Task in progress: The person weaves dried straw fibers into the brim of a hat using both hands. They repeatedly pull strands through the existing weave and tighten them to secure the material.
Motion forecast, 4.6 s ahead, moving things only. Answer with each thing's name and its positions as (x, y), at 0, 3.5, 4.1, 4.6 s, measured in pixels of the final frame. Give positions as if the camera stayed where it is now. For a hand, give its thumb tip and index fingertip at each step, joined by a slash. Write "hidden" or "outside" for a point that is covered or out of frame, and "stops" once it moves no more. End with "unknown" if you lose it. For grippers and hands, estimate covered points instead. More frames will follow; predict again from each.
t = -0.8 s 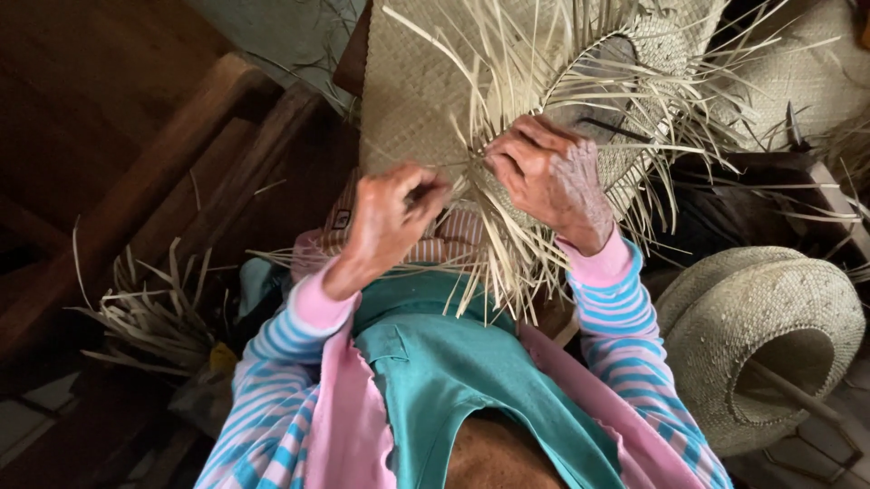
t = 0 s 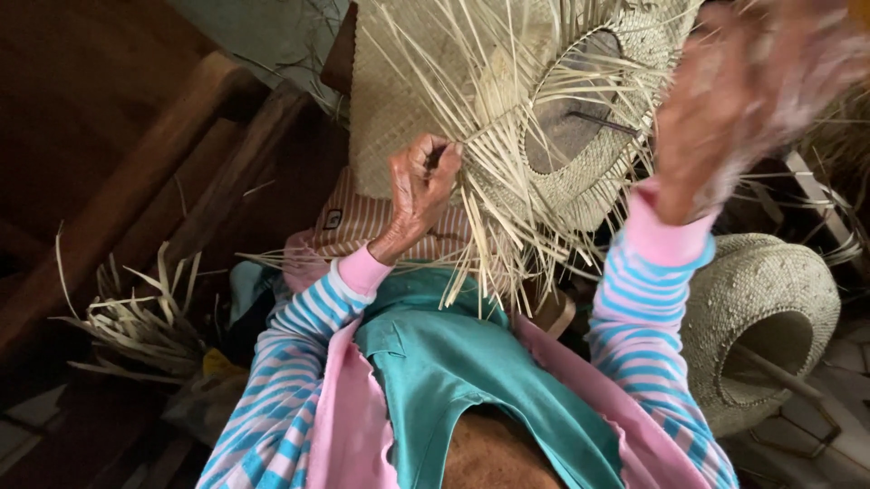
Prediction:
unfinished woven straw hat: (571, 111) (590, 86) stops
left hand: (455, 147)/(451, 163) (482, 120)/(480, 143) (484, 120)/(481, 145) (485, 123)/(501, 117)
right hand: (692, 32)/(716, 8) (499, 106)/(497, 105) (553, 124)/(544, 111) (494, 107)/(505, 90)

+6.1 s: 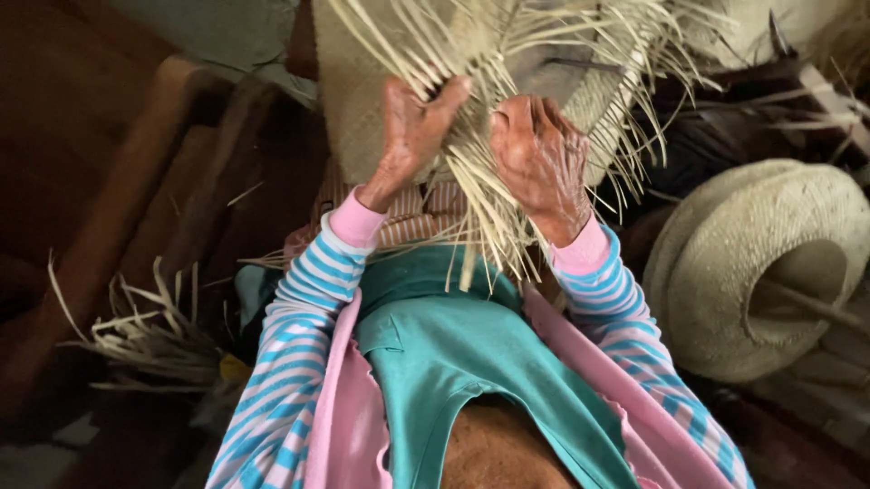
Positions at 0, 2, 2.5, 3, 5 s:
unfinished woven straw hat: (551, 65) (490, 51) stops
small bunch of loose straw strands: (299, 258) hidden hidden hidden (341, 204)
left hand: (467, 76)/(469, 93) (453, 148)/(450, 137) (412, 188)/(410, 184) (460, 241)/(456, 240) (266, 183)/(275, 185)
right hand: (509, 114)/(512, 124) (624, 147)/(592, 142) unknown

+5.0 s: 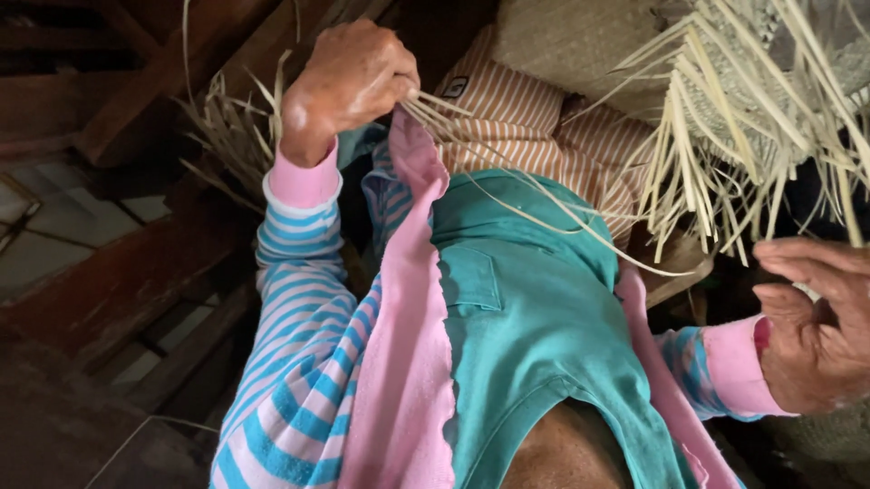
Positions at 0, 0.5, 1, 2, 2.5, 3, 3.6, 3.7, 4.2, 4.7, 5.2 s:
small bunch of loose straw strands: (469, 147) (452, 151) (463, 144) (480, 139) (465, 132) (465, 132) (465, 132) (465, 132) (465, 132) (503, 137) (497, 129)
single long straw strand: hidden hidden hidden hidden hidden hidden hidden hidden hidden (560, 146) (610, 154)
left hand: (401, 91)/(406, 96) (367, 46)/(366, 29) (378, 91)/(373, 104) (386, 118)/(393, 114) (397, 80)/(406, 54) (419, 58)/(403, 60) (436, 40)/(434, 41) (443, 49)/(439, 52) (429, 50)/(422, 48) (468, 116)/(469, 105) (432, 81)/(409, 93)

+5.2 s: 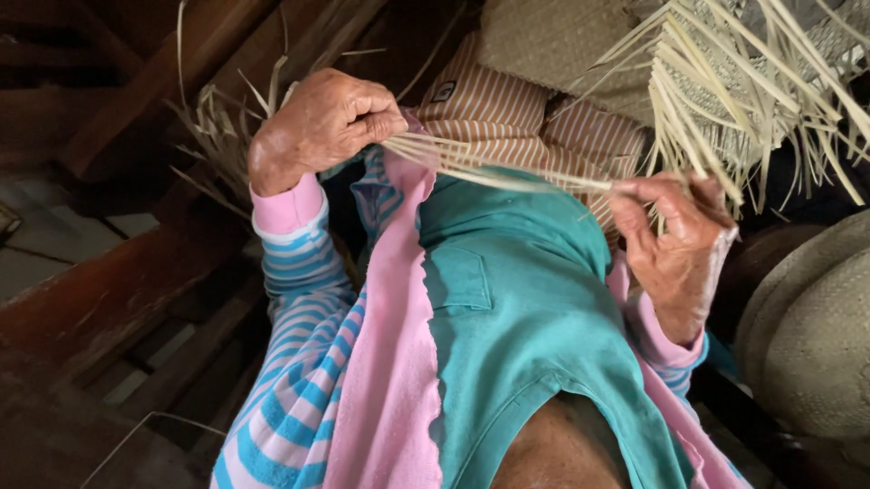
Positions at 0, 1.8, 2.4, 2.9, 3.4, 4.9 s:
unfinished woven straw hat: (768, 54) (768, 54) (768, 54) (768, 54) (768, 54) outside
small bunch of loose straw strands: (469, 160) (446, 76) (424, 95) stops
single long straw strand: (571, 179) hidden (652, 219) (724, 272) (844, 262) (585, 53)
left hand: (407, 120)/(386, 131) (331, 94)/(308, 49) (614, 241)/(581, 248) (737, 272)/(710, 271) (598, 190)/(593, 201) (542, 73)/(544, 68)
right hand: (609, 190)/(615, 192) (578, 185)/(556, 174) (676, 244)/(677, 238) (745, 276)/(742, 264) outside (675, 4)/(676, 26)

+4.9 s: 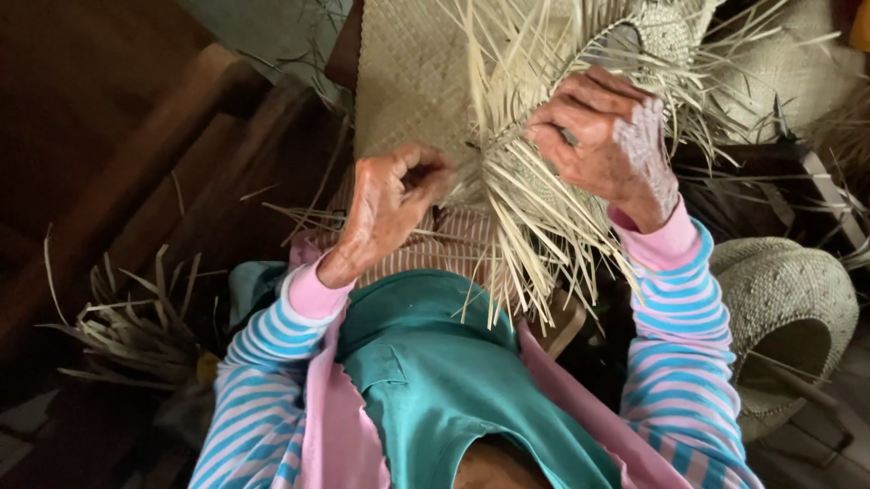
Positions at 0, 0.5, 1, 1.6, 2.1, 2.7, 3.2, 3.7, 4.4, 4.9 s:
unfinished woven straw hat: (598, 68) (570, 66) (576, 62) (580, 61) (577, 63) (580, 74) (594, 74) (600, 72) (619, 75) (599, 74)
left hand: (446, 176)/(447, 171) (442, 171)/(440, 167) (454, 147)/(443, 133) (468, 135)/(468, 132) (460, 127)/(462, 141) (460, 118)/(467, 131) (466, 137)/(468, 126) (484, 130)/(481, 135) (499, 105)/(481, 127) (507, 94)/(494, 125)
right hand: (533, 114)/(539, 130) (510, 114)/(514, 136) (516, 112)/(520, 130) (511, 97)/(512, 120) (499, 111)/(501, 111) (472, 123)/(467, 102) (466, 121)/(472, 102) (494, 99)/(488, 96) (532, 78)/(537, 91) (512, 126)/(528, 131)

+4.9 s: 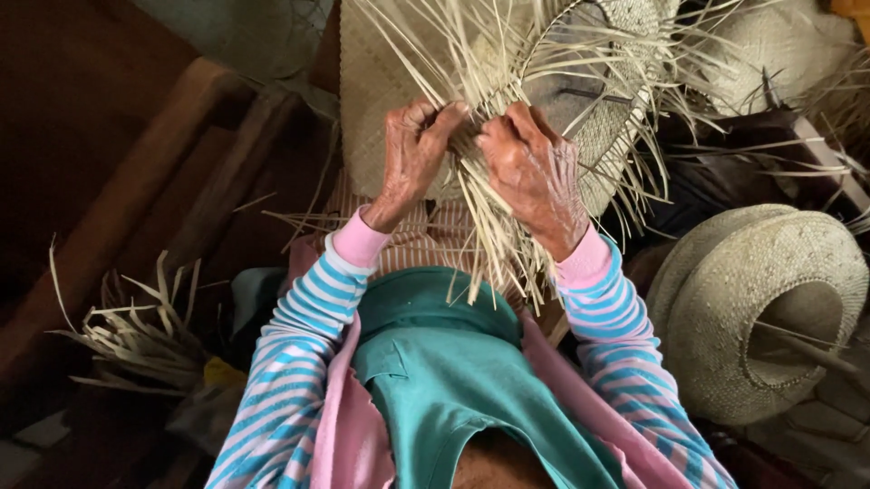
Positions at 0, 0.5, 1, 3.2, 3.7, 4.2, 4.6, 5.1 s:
unfinished woven straw hat: (564, 79) (564, 84) (563, 103) (568, 131) (563, 115) (570, 126) (568, 138) (578, 129)
left hand: (470, 105)/(462, 136) (469, 106)/(452, 138) (472, 109)/(430, 142) (343, 177)/(340, 86) (514, 106)/(532, 90) (484, 133)/(510, 67) (540, 149)/(539, 114) (558, 126)/(541, 117)
right hand: (477, 135)/(493, 138) (518, 170)/(526, 166) (618, 221)/(617, 241) (663, 171)/(709, 153) (498, 177)/(546, 115) (498, 186)/(547, 138) (567, 173)/(572, 129) (559, 143)/(564, 146)

